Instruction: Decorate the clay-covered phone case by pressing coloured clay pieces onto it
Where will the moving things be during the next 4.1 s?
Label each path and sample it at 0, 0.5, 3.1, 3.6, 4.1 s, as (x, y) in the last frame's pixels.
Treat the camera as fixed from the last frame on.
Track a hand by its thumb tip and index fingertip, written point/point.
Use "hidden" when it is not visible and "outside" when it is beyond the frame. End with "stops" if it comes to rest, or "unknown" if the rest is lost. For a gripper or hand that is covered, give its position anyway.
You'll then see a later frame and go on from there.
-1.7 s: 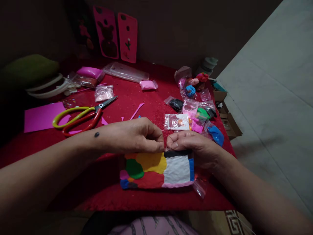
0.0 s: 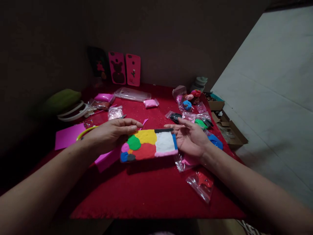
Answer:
left hand: (140, 130)/(142, 127) (139, 140)/(138, 144) (139, 131)/(139, 130) (140, 132)/(140, 131) (139, 132)/(140, 135)
right hand: (176, 119)/(170, 125) (189, 117)/(183, 118) unknown

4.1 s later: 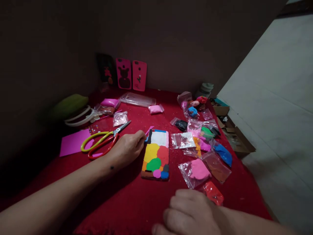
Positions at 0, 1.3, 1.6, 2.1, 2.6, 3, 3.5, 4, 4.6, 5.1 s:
phone case covered in multicoloured clay: (156, 155) (156, 155) (156, 155) (157, 161) (155, 159) (162, 152) (167, 137) (150, 187) (156, 191) (165, 178)
left hand: (144, 140)/(145, 143) (144, 149)/(148, 150) (146, 149)/(149, 150) (146, 149)/(149, 151) (144, 150)/(148, 151) (149, 133)/(153, 143) (142, 135)/(146, 135) (131, 145)/(127, 150) (149, 147)/(150, 151) (150, 141)/(153, 140)
right hand: outside (153, 128)/(158, 133) (156, 132)/(159, 133) (157, 134)/(157, 134) (157, 132)/(160, 128) (170, 124)/(170, 125) (191, 131)/(187, 124) (205, 133)/(183, 150) (158, 148)/(156, 150) (164, 141)/(165, 140)

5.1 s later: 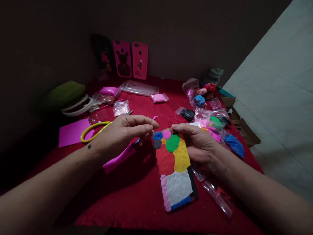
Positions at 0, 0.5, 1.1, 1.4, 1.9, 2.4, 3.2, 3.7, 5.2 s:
phone case covered in multicoloured clay: (175, 170) (176, 166) (173, 165) (173, 165) (174, 161) (173, 163) (187, 146) hidden hidden
left hand: (155, 129)/(158, 128) (158, 134)/(160, 127) (157, 134)/(159, 127) (157, 132)/(161, 124) (159, 133)/(168, 128) (158, 134)/(168, 133) (174, 120)/(173, 119) (181, 117)/(181, 111) (175, 122)/(176, 116)
right hand: (171, 130)/(172, 128) (173, 126)/(174, 126) (174, 128)/(174, 127) (176, 127)/(173, 127) (176, 125)/(173, 125) (177, 125)/(174, 124) (201, 117)/(186, 114) (205, 122)/(189, 113) (197, 120)/(181, 118)

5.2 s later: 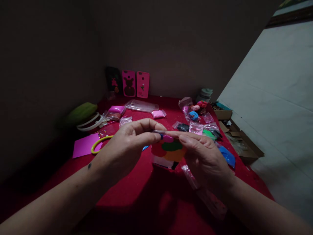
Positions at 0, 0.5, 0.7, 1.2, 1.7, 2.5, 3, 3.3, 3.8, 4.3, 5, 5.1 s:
phone case covered in multicoloured clay: (168, 151) (168, 151) (169, 151) (170, 155) (164, 173) (164, 175) stops
left hand: (165, 136)/(166, 132) (167, 136)/(168, 132) (167, 132)/(167, 131) (161, 126)/(167, 133) (158, 134)/(157, 146) (161, 142)/(158, 146) (159, 144)/(160, 145) (161, 141)/(159, 147) (158, 144)/(160, 147) (160, 143)/(160, 143) (158, 145)/(158, 142) (158, 146)/(158, 143)
right hand: (178, 135)/(168, 133) (179, 134)/(169, 133) (179, 134)/(170, 133) (185, 124)/(183, 122) (167, 140)/(168, 141) (169, 141)/(167, 140) stops

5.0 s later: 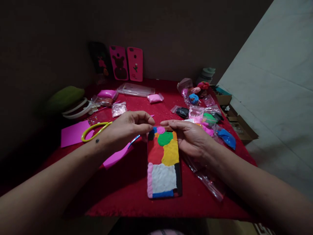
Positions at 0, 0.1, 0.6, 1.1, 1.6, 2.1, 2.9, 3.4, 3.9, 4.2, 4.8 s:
left hand: (155, 130)/(155, 126) (155, 130)/(154, 128) (154, 127)/(154, 129) (156, 127)/(154, 130) (158, 126)/(160, 127) (158, 128)/(161, 130) (157, 123)/(157, 127) (158, 124)/(158, 126) (159, 126)/(160, 128) stops
right hand: (168, 125)/(163, 123) (168, 125)/(163, 123) (168, 126)/(163, 123) (167, 125)/(164, 123) (167, 125)/(164, 122) (166, 128)/(163, 122) (167, 126)/(165, 122) (165, 131)/(163, 123) (161, 135)/(162, 125) (164, 136)/(162, 126) (161, 134)/(160, 126)

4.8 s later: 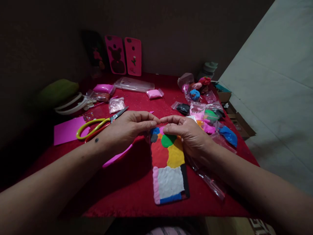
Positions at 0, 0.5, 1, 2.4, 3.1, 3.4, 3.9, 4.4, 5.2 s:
phone case covered in multicoloured clay: (168, 164) (170, 166) (169, 165) (162, 155) (162, 153) (162, 152) stops
left hand: (160, 124)/(161, 125) (160, 126)/(161, 128) (160, 125)/(161, 127) (153, 120)/(154, 118) (155, 130)/(155, 120) (153, 130)/(154, 119) (152, 124)/(153, 119) stops
right hand: (161, 131)/(160, 123) (158, 132)/(161, 121) (160, 131)/(162, 120) (164, 137)/(161, 123) (166, 132)/(160, 123) (167, 131)/(161, 123) (166, 134)/(161, 121) (166, 134)/(162, 122) (170, 135)/(162, 122)

